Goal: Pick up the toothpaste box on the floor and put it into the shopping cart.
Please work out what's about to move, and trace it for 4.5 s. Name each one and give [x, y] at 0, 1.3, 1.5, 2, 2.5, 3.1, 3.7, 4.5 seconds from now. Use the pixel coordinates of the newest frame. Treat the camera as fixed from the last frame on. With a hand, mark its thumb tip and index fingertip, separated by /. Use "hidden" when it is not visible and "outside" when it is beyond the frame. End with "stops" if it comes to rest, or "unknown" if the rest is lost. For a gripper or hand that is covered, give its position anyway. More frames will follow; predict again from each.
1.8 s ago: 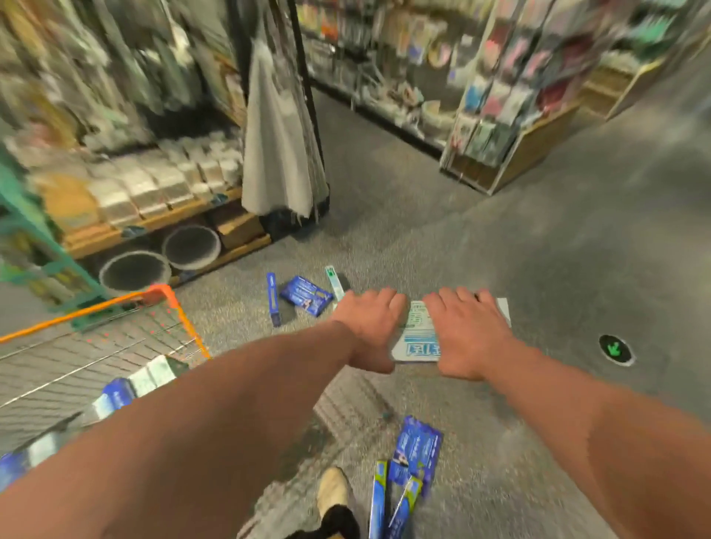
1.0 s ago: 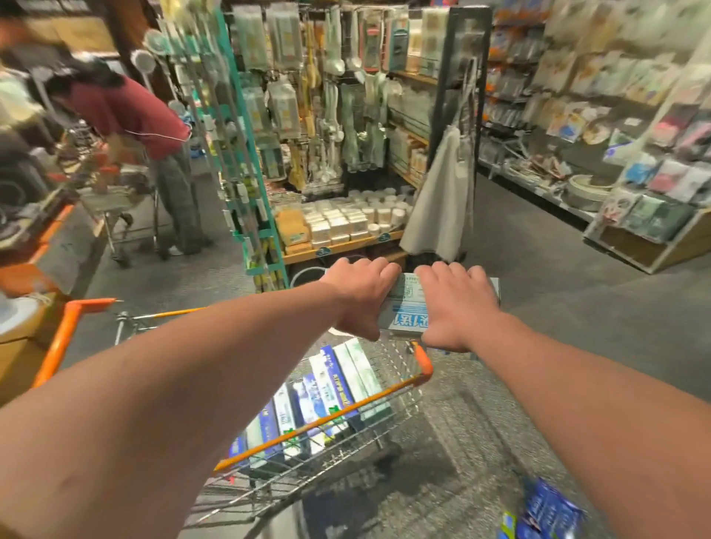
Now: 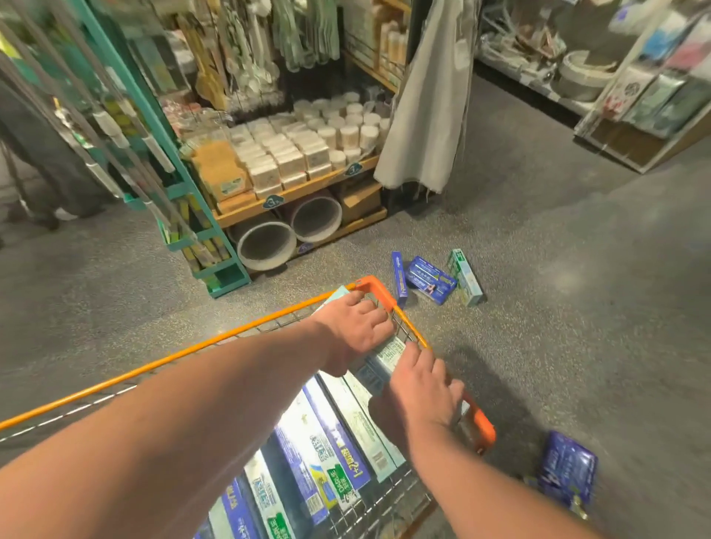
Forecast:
pale green Darlie toothpaste pack: [386, 361] [391, 378] [393, 374] [398, 380] stops
left hand: [350, 353]/[380, 326] [379, 398]/[403, 347] [393, 393]/[404, 346] [373, 377]/[385, 354] [503, 405]/[495, 366] outside outside [561, 513]/[540, 494]
right hand: [415, 366]/[405, 369] [367, 394]/[412, 365] [376, 394]/[410, 364] [400, 401]/[414, 389] [565, 469]/[576, 441] outside outside [579, 519]/[590, 527]

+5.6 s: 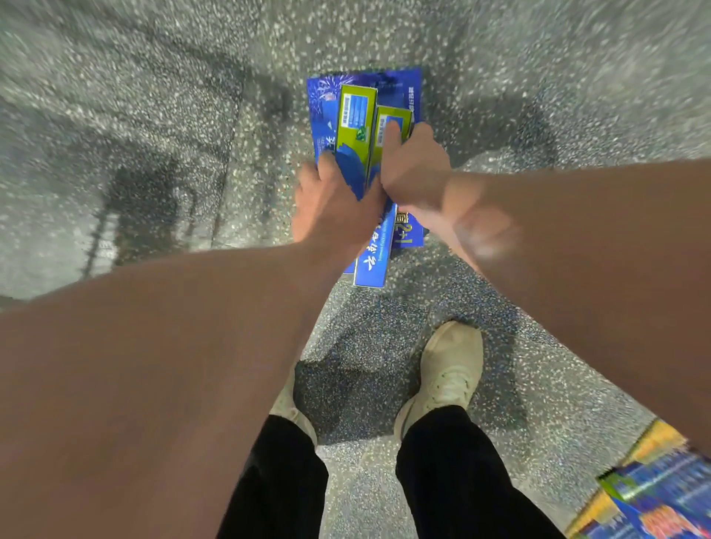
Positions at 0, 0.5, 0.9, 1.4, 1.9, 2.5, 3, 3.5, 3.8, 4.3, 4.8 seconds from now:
slim blue and green toothpaste box: [351, 167] [346, 164] [360, 205] hidden hidden hidden hidden hidden hidden outside outside
slim blue and green toothpaste box: [381, 200] [375, 169] [378, 232] hidden hidden hidden hidden hidden hidden outside hidden
left hand: [390, 178]/[332, 163] [398, 233]/[321, 178] [377, 278]/[320, 178] unknown
right hand: [395, 119]/[413, 135] [392, 160]/[394, 76] [391, 201]/[332, 137] unknown

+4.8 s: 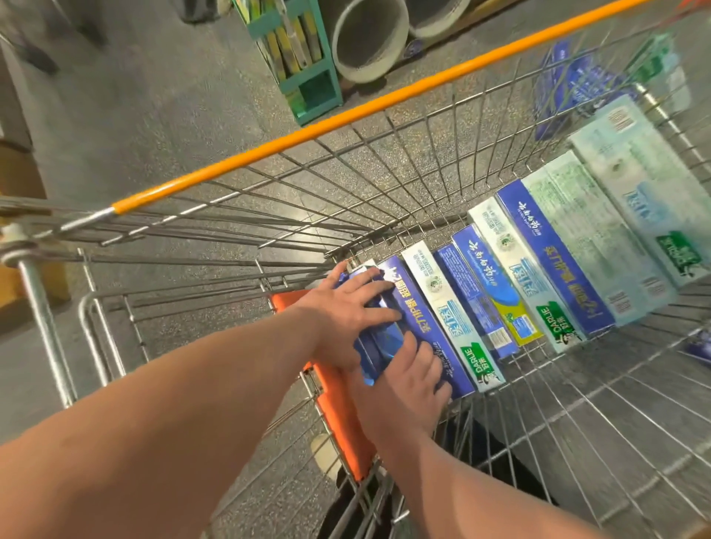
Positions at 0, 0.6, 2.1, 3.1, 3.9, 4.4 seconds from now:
slim blue and green toothpaste box: [386, 339] [406, 332] stops
slim blue and green toothpaste box: [369, 358] [385, 355] stops
left hand: [357, 355]/[403, 309] [337, 345]/[363, 302] unknown
right hand: [352, 357]/[416, 331] [380, 340]/[413, 307] unknown

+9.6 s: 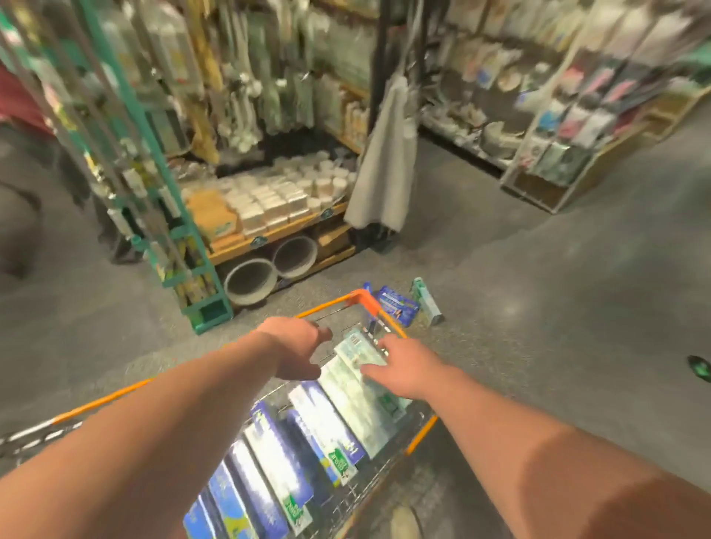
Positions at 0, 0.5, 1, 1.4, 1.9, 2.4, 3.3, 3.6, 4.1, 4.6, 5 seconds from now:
wide blue toothpaste multipack: [397, 306] [397, 306] [397, 306] [397, 306] [397, 306] [397, 306] [401, 310] [397, 316] [395, 316] [394, 317] [378, 309]
left hand: [319, 366]/[333, 332] [557, 305]/[519, 267] [601, 241]/[563, 212] [529, 174]/[508, 165] [460, 164]/[440, 164] [413, 204]/[398, 209] [394, 286]/[386, 290] [392, 293]/[385, 297] [399, 296]/[392, 300] [407, 286]/[395, 297] [395, 296]/[388, 294]
right hand: [362, 367]/[380, 346] [591, 323]/[585, 280] [652, 251]/[635, 224] [570, 180]/[565, 167] [482, 156]/[472, 153] [420, 199]/[407, 198] [389, 286]/[386, 285] [392, 295]/[380, 289] [396, 295]/[384, 286] [389, 292]/[380, 288] [380, 283]/[379, 282]

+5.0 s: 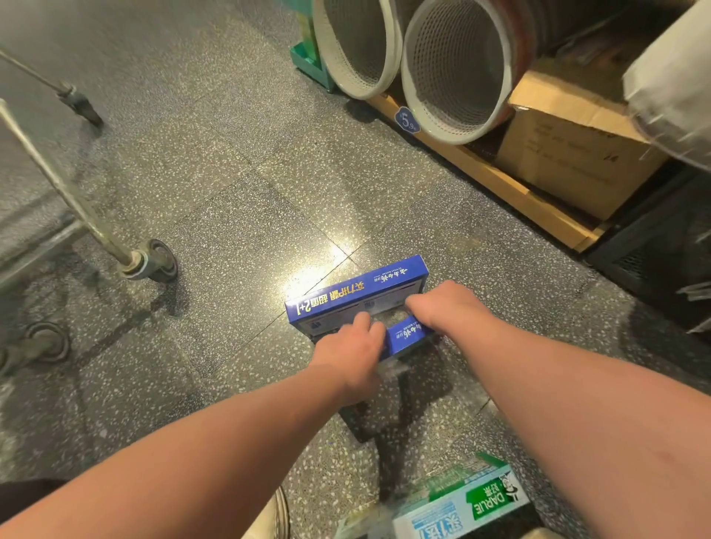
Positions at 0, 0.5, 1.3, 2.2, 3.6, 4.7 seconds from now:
wide blue toothpaste multipack: [389, 342] [372, 311] [410, 393] [421, 417] hidden hidden
blue toothpaste box with gold lettering: [357, 291] [359, 288] [405, 368] [416, 391] hidden hidden
light green Darlie toothpaste box: [439, 506] [439, 506] [439, 506] [421, 518] hidden hidden
left hand: [376, 366]/[375, 341] [358, 338]/[350, 315] [391, 401]/[388, 356] [405, 448]/[403, 382] unknown
right hand: [413, 306]/[431, 311] [393, 336]/[372, 261] [424, 406]/[420, 354] [436, 531]/[404, 494] unknown

